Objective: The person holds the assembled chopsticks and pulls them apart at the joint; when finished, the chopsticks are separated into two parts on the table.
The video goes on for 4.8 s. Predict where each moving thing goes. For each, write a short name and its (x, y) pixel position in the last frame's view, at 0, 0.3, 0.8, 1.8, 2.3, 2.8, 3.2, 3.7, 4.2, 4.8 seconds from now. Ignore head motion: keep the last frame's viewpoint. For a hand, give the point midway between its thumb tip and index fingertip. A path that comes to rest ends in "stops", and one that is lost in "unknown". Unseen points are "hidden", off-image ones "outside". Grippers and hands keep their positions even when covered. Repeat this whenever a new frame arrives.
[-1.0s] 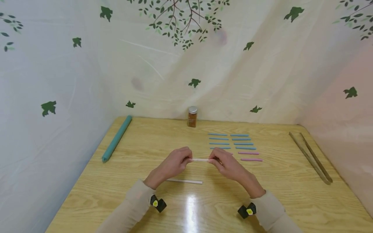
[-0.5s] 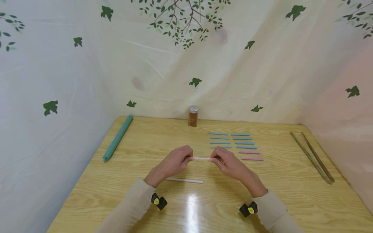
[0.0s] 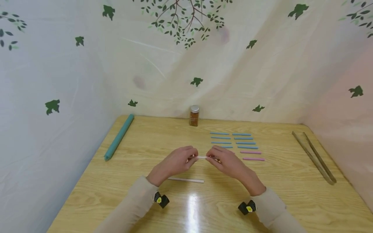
white chopstick tip half: (191, 157) (191, 157) (191, 160) (192, 160) (158, 146) (176, 151) (205, 163) (221, 166) (225, 165) (227, 164)
white chopstick handle half: (213, 158) (213, 158) (213, 161) (214, 161) (255, 150) (264, 159) (263, 164) (258, 167) stops
left hand: (197, 160) (199, 159) (198, 162) (196, 162) (163, 148) (180, 152) (207, 163) (223, 165) (226, 164) (228, 163)
right hand: (207, 160) (206, 160) (208, 163) (212, 163) (255, 152) (263, 159) (262, 164) (257, 166) stops

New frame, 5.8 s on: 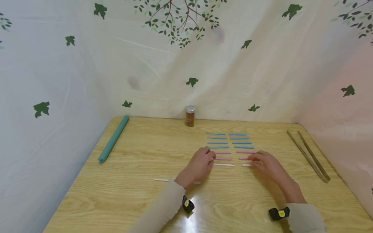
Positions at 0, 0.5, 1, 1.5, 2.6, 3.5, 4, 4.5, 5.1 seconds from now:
white chopstick tip half: (164, 179) (164, 179) (164, 179) (166, 181) (177, 161) (181, 160) (182, 160) (133, 142) (163, 148)
white chopstick handle half: (195, 183) (195, 183) (195, 183) (188, 185) (199, 162) (204, 162) (206, 162) (244, 154) (252, 161)
left hand: (214, 159) (181, 162) (167, 173) (168, 179) (184, 162) (189, 160) (189, 160) (143, 142) (170, 147)
right hand: (249, 161) (228, 157) (206, 164) (193, 180) (193, 162) (198, 161) (201, 161) (242, 154) (250, 160)

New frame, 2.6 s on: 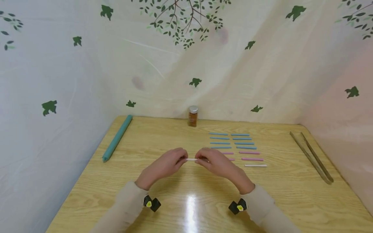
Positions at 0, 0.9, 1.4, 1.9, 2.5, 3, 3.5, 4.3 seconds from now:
white chopstick tip half: (181, 159) (185, 158) (186, 158) (137, 141) (167, 146) (190, 155) (214, 170) (227, 172)
white chopstick handle half: (203, 160) (209, 160) (210, 160) (248, 153) (255, 160) (269, 170) (265, 173) (262, 174)
left hand: (187, 161) (192, 160) (192, 160) (147, 141) (174, 146) (196, 155) (218, 170) (230, 171)
right hand: (196, 161) (201, 160) (204, 160) (244, 154) (253, 160) (264, 169) (261, 172) (257, 173)

